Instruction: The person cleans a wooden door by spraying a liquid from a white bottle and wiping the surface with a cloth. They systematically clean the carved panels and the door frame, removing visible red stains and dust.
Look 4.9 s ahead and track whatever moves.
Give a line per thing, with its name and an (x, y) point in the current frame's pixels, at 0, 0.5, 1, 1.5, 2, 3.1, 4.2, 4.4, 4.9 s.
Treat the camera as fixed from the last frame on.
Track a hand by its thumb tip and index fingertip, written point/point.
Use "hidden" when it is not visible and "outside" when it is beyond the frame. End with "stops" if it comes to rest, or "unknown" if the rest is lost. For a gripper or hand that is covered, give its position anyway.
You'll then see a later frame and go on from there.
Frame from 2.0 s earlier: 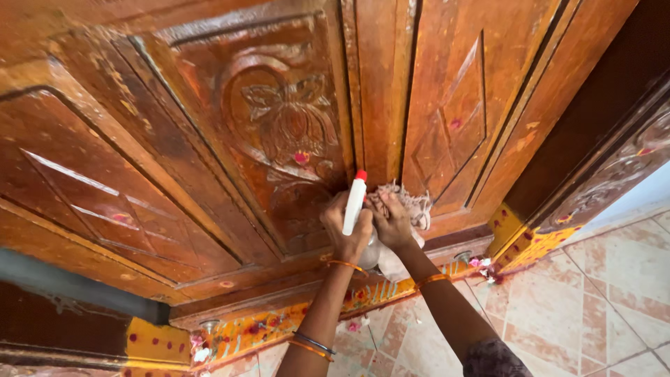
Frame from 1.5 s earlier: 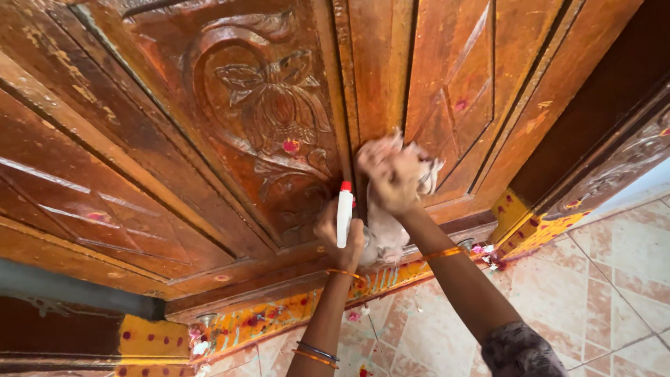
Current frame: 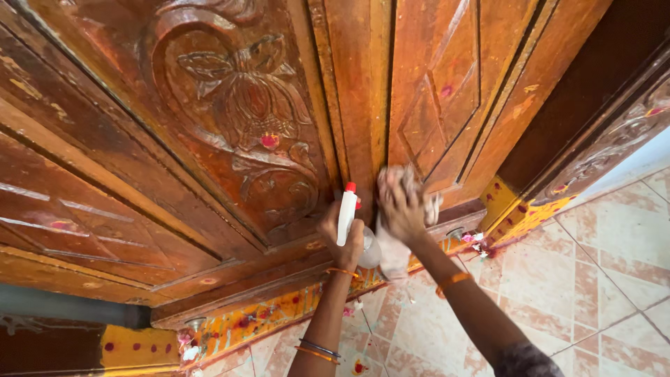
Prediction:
spray bottle with white head and red nozzle: (345, 224) (345, 224) (362, 220) (371, 215) (455, 186) (391, 194) (433, 200) (434, 199) (427, 195)
pale pink cloth: (402, 209) (404, 173) (412, 228) (423, 194) (472, 185) (493, 102) (542, 134) (495, 200) (571, 90)
left hand: (353, 219)/(355, 200) (352, 220)/(355, 202) (368, 216)/(370, 202) (380, 212)/(381, 197) (463, 190)/(457, 187) (401, 188)/(402, 173) (442, 195)/(448, 181) (444, 195)/(449, 179) (437, 191)/(441, 181)
right hand: (378, 198)/(381, 179) (384, 161)/(383, 145) (397, 230)/(388, 218) (410, 182)/(419, 162) (423, 181)/(428, 188) (478, 90)/(510, 55) (543, 107)/(581, 82) (492, 175)/(516, 163) (537, 53)/outside

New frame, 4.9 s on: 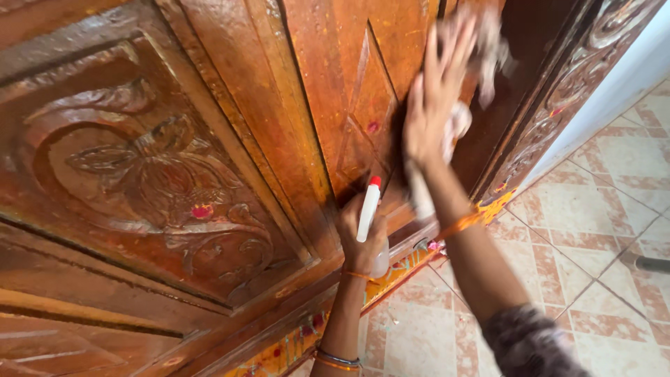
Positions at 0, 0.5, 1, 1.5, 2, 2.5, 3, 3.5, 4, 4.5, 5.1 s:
spray bottle with white head and red nozzle: (366, 219) (363, 227) (363, 219) (364, 221) (363, 243) (377, 251) (342, 263) (321, 274) (276, 304) (313, 284) (358, 265)
pale pink cloth: (456, 105) (435, 162) (448, 98) (425, 179) (413, 201) (425, 233) (388, 246) (393, 233) (327, 272) (392, 231) (423, 229)
left hand: (375, 214)/(376, 203) (374, 215)/(372, 207) (371, 212)/(372, 199) (371, 216)/(369, 190) (367, 238)/(366, 224) (381, 252)/(374, 248) (353, 270)/(341, 262) (327, 275)/(320, 257) (283, 301)/(273, 290) (318, 284)/(313, 267) (362, 261)/(363, 249)
right hand: (419, 79)/(435, 31) (404, 156)/(416, 129) (412, 63)/(424, 19) (395, 164)/(413, 137) (408, 178)/(420, 155) (411, 208)/(428, 196) (371, 229)/(387, 212) (382, 217)/(402, 205) (317, 290)/(304, 288) (380, 240)/(379, 231) (426, 198)/(440, 195)

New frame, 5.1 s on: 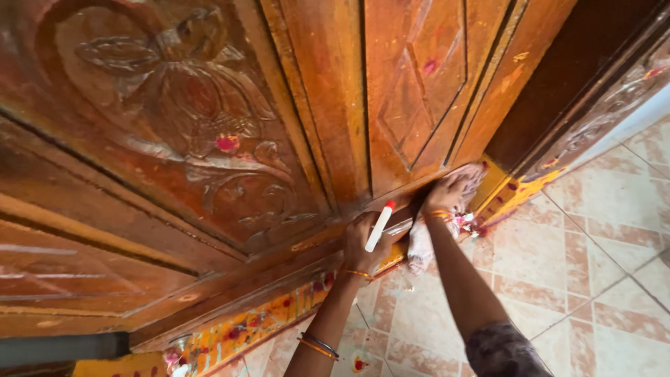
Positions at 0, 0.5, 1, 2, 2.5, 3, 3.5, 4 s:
spray bottle with white head and red nozzle: (377, 231) (370, 224) (337, 254) (246, 293) (175, 340) (140, 350) (98, 376) outside
pale pink cloth: (447, 204) (406, 243) (420, 230) (321, 269) (250, 300) (205, 332) (193, 346) (199, 348)
left hand: (382, 228)/(384, 216) (376, 222)/(376, 208) (344, 248)/(342, 233) (253, 300)/(243, 290) (184, 337)/(177, 324) (145, 341)/(135, 332) (98, 362)/(90, 357) outside/(114, 370)
right hand: (456, 171)/(472, 171) (395, 250)/(380, 228) (394, 225)/(382, 217) (289, 280)/(276, 264) (218, 324)/(192, 313) (166, 341)/(147, 334) (145, 352)/(132, 349) (202, 338)/(169, 325)

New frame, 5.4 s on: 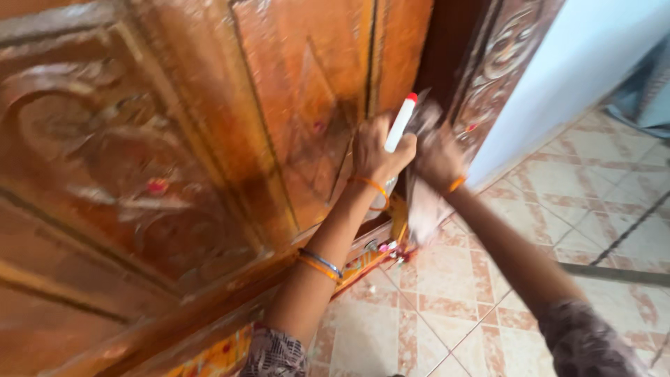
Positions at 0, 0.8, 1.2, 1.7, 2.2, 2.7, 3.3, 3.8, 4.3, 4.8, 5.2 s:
spray bottle with white head and red nozzle: (397, 131) (414, 99) (406, 108) (397, 109) (402, 125) (410, 141) (425, 153) (470, 94) (437, 82) (412, 80) (431, 77)
pale pink cloth: (426, 168) (442, 123) (426, 145) (435, 67) (427, 124) (426, 159) (439, 166) (476, 125) (460, 100) (453, 117) (460, 109)
left hand: (404, 135)/(398, 131) (423, 99)/(414, 103) (414, 106)/(408, 109) (405, 108)/(399, 111) (409, 123)/(405, 124) (417, 139)/(413, 140) (434, 150)/(427, 142) (476, 94)/(460, 100) (448, 77)/(441, 80) (426, 75)/(421, 76) (445, 71)/(440, 74)
right hand: (416, 155)/(411, 137) (442, 113)/(449, 89) (425, 146)/(424, 126) (449, 12)/outside (419, 132)/(420, 101) (426, 155)/(420, 141) (439, 167)/(436, 156) (459, 123)/(481, 99) (438, 81)/(464, 47) (455, 77)/(466, 52) (451, 85)/(456, 66)

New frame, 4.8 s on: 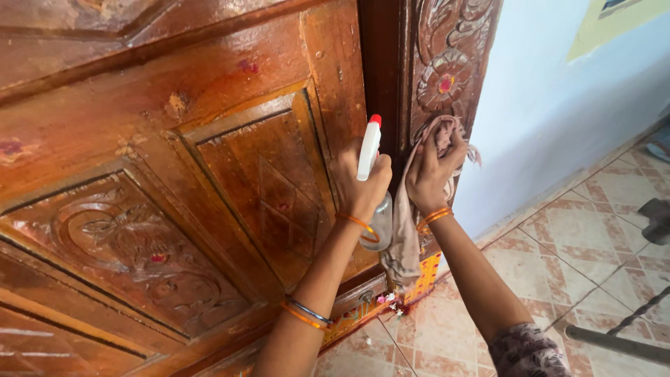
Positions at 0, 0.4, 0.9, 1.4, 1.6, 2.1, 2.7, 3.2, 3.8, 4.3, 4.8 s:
spray bottle with white head and red nozzle: (367, 159) (381, 159) (373, 159) (381, 155) (380, 152) (371, 156) (368, 155) (369, 157) (369, 169) (382, 172) (389, 180)
pale pink cloth: (421, 180) (426, 173) (476, 92) (455, 100) (441, 99) (473, 83) (452, 111) (438, 116) (451, 111) (451, 174) (440, 199)
left hand: (378, 156)/(376, 156) (392, 155)/(389, 156) (384, 156)/(384, 151) (393, 152)/(391, 152) (394, 150)/(392, 149) (384, 152)/(384, 144) (381, 152)/(381, 146) (383, 154)/(384, 148) (382, 164)/(384, 155) (393, 167)/(395, 159) (398, 175)/(399, 167)
right hand: (422, 145)/(430, 125) (419, 151)/(421, 137) (472, 36)/outside (449, 38)/outside (434, 47)/(448, 12) (466, 17)/outside (458, 58)/(462, 42) (408, 100)/(404, 59) (410, 77)/(417, 38) (432, 147)/(439, 114) (415, 195)/(407, 175)

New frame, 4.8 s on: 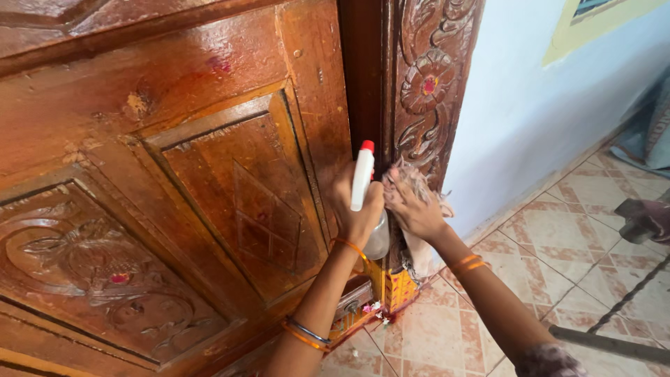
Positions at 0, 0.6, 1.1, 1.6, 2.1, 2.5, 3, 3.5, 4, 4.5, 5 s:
spray bottle with white head and red nozzle: (361, 187) (393, 187) (379, 203) (354, 211) (355, 213) (357, 217) (357, 218) (364, 220) (363, 223) (368, 227) (393, 238)
pale pink cloth: (417, 204) (424, 202) (412, 216) (398, 223) (405, 211) (402, 242) (405, 225) (405, 231) (415, 229) (400, 245) (415, 238)
left hand: (370, 182)/(370, 174) (399, 192)/(391, 197) (385, 202)/(381, 199) (362, 208)/(359, 206) (363, 211)/(361, 205) (364, 214)/(363, 208) (366, 215)/(365, 207) (372, 218)/(370, 213) (371, 222)/(369, 217) (376, 225)/(373, 221) (394, 243)/(388, 243)
right hand: (391, 201)/(383, 182) (430, 164)/(453, 138) (419, 187)/(438, 163) (377, 212)/(380, 192) (416, 175)/(438, 152) (428, 215)/(447, 203) (422, 199)/(447, 186) (421, 207)/(419, 203) (429, 211)/(426, 196) (404, 237)/(398, 229) (425, 219)/(430, 213)

